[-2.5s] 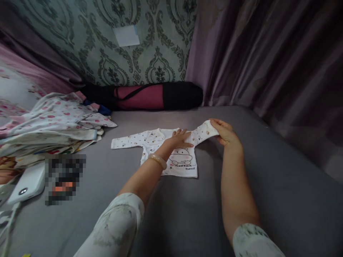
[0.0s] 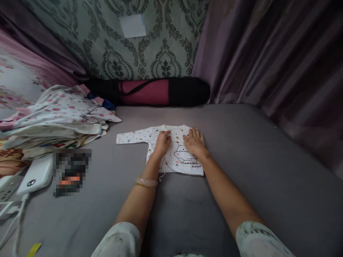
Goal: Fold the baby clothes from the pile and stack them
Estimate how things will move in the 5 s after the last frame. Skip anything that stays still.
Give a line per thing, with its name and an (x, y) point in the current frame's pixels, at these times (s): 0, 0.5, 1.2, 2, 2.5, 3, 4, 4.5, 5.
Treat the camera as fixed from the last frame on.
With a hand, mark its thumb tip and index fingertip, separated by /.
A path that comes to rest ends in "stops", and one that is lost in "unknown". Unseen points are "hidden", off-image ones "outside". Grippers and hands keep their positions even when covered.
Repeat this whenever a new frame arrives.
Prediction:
right hand: (184, 136)/(190, 130) (187, 135)/(195, 129) (163, 140)/(167, 131) (155, 137)/(158, 129) (155, 138)/(155, 130) (150, 134)/(151, 131) (149, 138)/(150, 130) (175, 125)/(171, 129) (171, 129)/(169, 127)

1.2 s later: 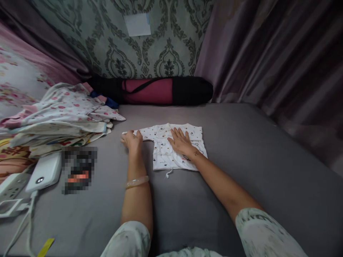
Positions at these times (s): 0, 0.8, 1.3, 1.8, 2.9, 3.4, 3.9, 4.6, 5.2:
right hand: (168, 138)/(171, 130) (160, 135)/(162, 127) (160, 136)/(160, 128) (155, 132)/(155, 129) (154, 136)/(154, 128) (180, 124)/(176, 127) (176, 127)/(174, 126) (185, 129)/(185, 125) (191, 131)/(189, 128)

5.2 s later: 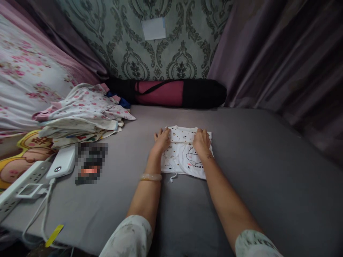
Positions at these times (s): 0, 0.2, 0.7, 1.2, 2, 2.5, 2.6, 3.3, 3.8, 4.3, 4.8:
left hand: (166, 137)/(170, 130) (173, 135)/(176, 128) (178, 134)/(175, 130) (176, 135)/(171, 128) (177, 135)/(169, 129) (179, 135)/(172, 130) (179, 136)/(171, 130) (163, 133)/(165, 128) (158, 133)/(158, 128) (161, 127)/(160, 125) (164, 125)/(167, 125)
right hand: (200, 136)/(198, 133) (187, 134)/(186, 128) (180, 140)/(182, 131) (188, 138)/(194, 131) (194, 135)/(204, 132) (185, 137)/(190, 131) unknown

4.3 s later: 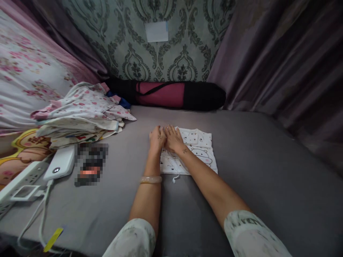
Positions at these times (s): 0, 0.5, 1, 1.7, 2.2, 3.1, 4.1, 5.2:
white patterned baby shirt: (187, 152) (187, 152) (187, 152) (187, 152) (188, 152) (189, 151) (189, 140) (188, 138)
left hand: (163, 128)/(162, 126) (167, 126)/(168, 126) (186, 138)/(185, 134) (181, 138)/(177, 132) (165, 144)/(160, 140) (161, 169)/(165, 161) (168, 133)/(170, 135) (169, 130)/(167, 132)
right hand: (165, 138)/(166, 128) (165, 139)/(167, 127) (184, 140)/(185, 134) (193, 140)/(196, 133) (217, 150)/(216, 145) (218, 174)/(210, 169) (212, 138)/(209, 135) (210, 135)/(212, 136)

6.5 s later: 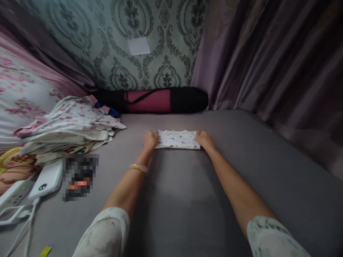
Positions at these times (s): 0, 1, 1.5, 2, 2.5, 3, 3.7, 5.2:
left hand: (157, 131)/(154, 133) (173, 138)/(171, 133) (175, 139)/(174, 134) (174, 138)/(168, 133) (169, 137)/(163, 132) (167, 137)/(160, 133) (175, 138)/(169, 133) (158, 135)/(160, 132)
right hand: (197, 131)/(200, 134) (176, 141)/(174, 134) (177, 141)/(175, 134) (177, 140)/(178, 134) (182, 138)/(186, 132) (188, 137)/(193, 132) unknown

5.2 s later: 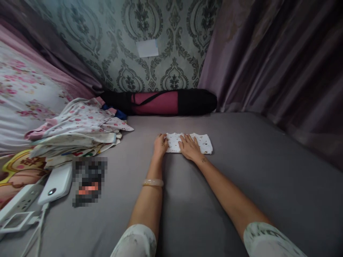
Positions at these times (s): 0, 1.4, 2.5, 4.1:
left hand: (166, 138)/(168, 135) (156, 135)/(159, 132) (177, 138)/(180, 134) (167, 138)/(170, 134)
right hand: (179, 142)/(181, 136) (162, 143)/(163, 134) (184, 139)/(185, 132) (204, 137)/(202, 137)

